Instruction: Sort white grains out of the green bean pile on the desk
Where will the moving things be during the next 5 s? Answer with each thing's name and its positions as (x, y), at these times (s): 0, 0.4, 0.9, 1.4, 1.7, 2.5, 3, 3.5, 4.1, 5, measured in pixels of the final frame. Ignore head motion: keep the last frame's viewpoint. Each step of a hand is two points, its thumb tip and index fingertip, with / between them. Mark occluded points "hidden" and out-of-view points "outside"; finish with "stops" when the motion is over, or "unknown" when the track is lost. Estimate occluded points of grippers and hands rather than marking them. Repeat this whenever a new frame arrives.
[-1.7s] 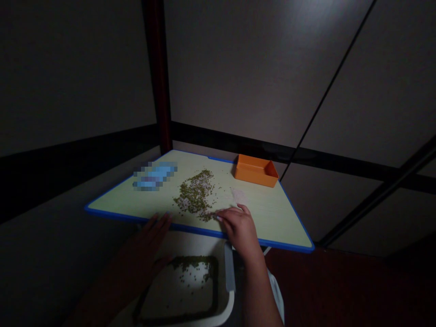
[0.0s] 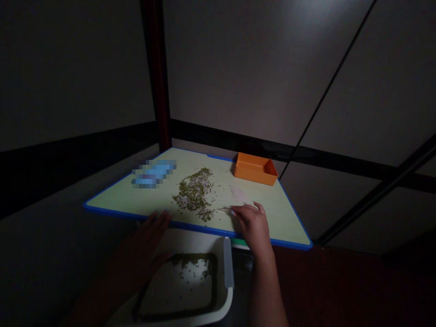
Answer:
small translucent pink plastic scraper: (225, 209) (225, 211) (227, 217) (234, 213) (226, 220) (225, 213) (221, 216) (220, 220) stops
right hand: (234, 213)/(228, 211) (231, 214)/(224, 212) (234, 218)/(227, 218) (241, 213)/(238, 209) (234, 216)/(229, 212) (232, 211)/(228, 208) (231, 213)/(225, 210) (229, 217)/(223, 213) (224, 216)/(218, 213) (225, 219)/(222, 224)

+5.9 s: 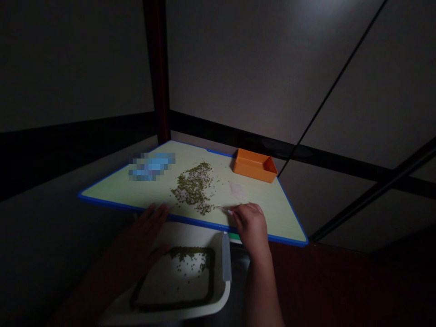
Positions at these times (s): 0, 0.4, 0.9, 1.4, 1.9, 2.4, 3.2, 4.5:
small translucent pink plastic scraper: (225, 209) (223, 210) (224, 215) (218, 211) (225, 207) (220, 206) (223, 197) (225, 188)
left hand: (168, 244)/(169, 211) (168, 243)/(169, 212) (168, 243)/(168, 211) (168, 244)/(168, 211) (169, 245)/(168, 212) (166, 245)/(168, 212) (167, 245)/(167, 212) (168, 235)/(171, 209)
right hand: (232, 212)/(229, 215) (230, 213)/(227, 217) (230, 216)/(228, 221) (224, 216)/(222, 220) (232, 209)/(229, 212) (224, 211)/(222, 213) (228, 200)/(225, 204) (230, 190)/(229, 191)

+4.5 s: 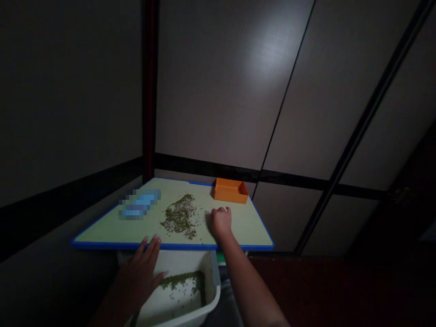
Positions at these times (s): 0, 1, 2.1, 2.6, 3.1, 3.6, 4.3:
small translucent pink plastic scraper: (208, 215) hidden (209, 207) (229, 200) (214, 207) (216, 225) (213, 228)
left hand: (159, 268)/(161, 243) (151, 273)/(155, 244) (154, 274)/(157, 245) (153, 274)/(158, 244) (157, 273)/(158, 245) (159, 274)/(158, 246) (162, 276)/(160, 245)

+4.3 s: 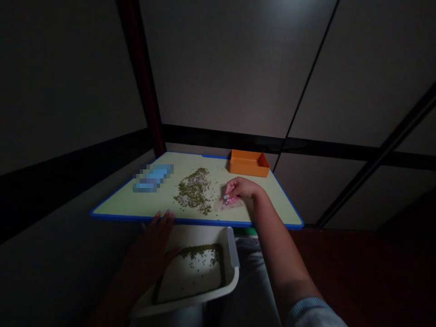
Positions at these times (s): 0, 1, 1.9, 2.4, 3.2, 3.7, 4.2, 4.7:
small translucent pink plastic scraper: (228, 203) (231, 209) (228, 202) (230, 182) (230, 186) (227, 183) (226, 182) (222, 182)
right hand: (226, 200)/(226, 196) (227, 209)/(230, 201) (223, 198)/(230, 193) (234, 176)/(236, 177) (230, 181)/(234, 181) (230, 179)/(232, 179) (229, 177)/(232, 178) (226, 177)/(229, 179)

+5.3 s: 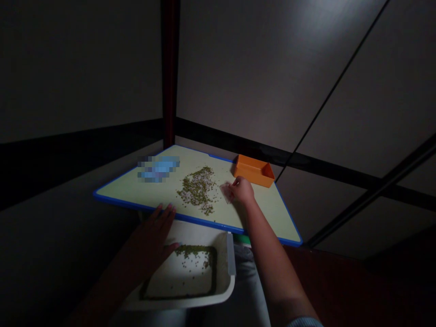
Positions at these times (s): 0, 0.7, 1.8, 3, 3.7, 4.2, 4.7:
small translucent pink plastic scraper: (227, 190) (228, 191) (232, 185) (221, 179) (217, 182) (215, 189) (220, 180)
right hand: (231, 185)/(233, 187) (230, 187)/(233, 187) (234, 181)/(237, 181) (224, 177)/(227, 176) (220, 179)/(222, 178) (219, 187)/(219, 186) (226, 177)/(227, 177)

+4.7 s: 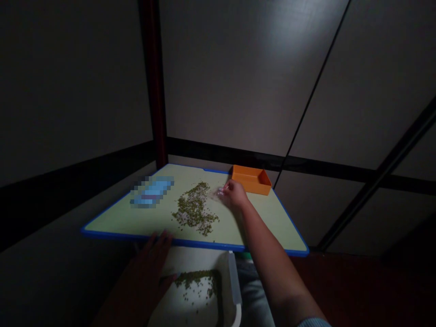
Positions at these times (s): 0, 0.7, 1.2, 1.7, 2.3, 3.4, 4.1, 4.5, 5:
small translucent pink plastic scraper: (217, 193) (223, 179) (218, 178) (214, 181) (210, 191) (205, 206) (212, 192) (208, 202) (226, 204)
right hand: (222, 190)/(224, 189) (227, 173)/(226, 173) (224, 176)/(223, 175) (219, 185)/(217, 182) (217, 196)/(213, 192) (207, 206)/(208, 211) (214, 191)/(216, 196) (209, 201)/(211, 205) (232, 201)/(228, 200)

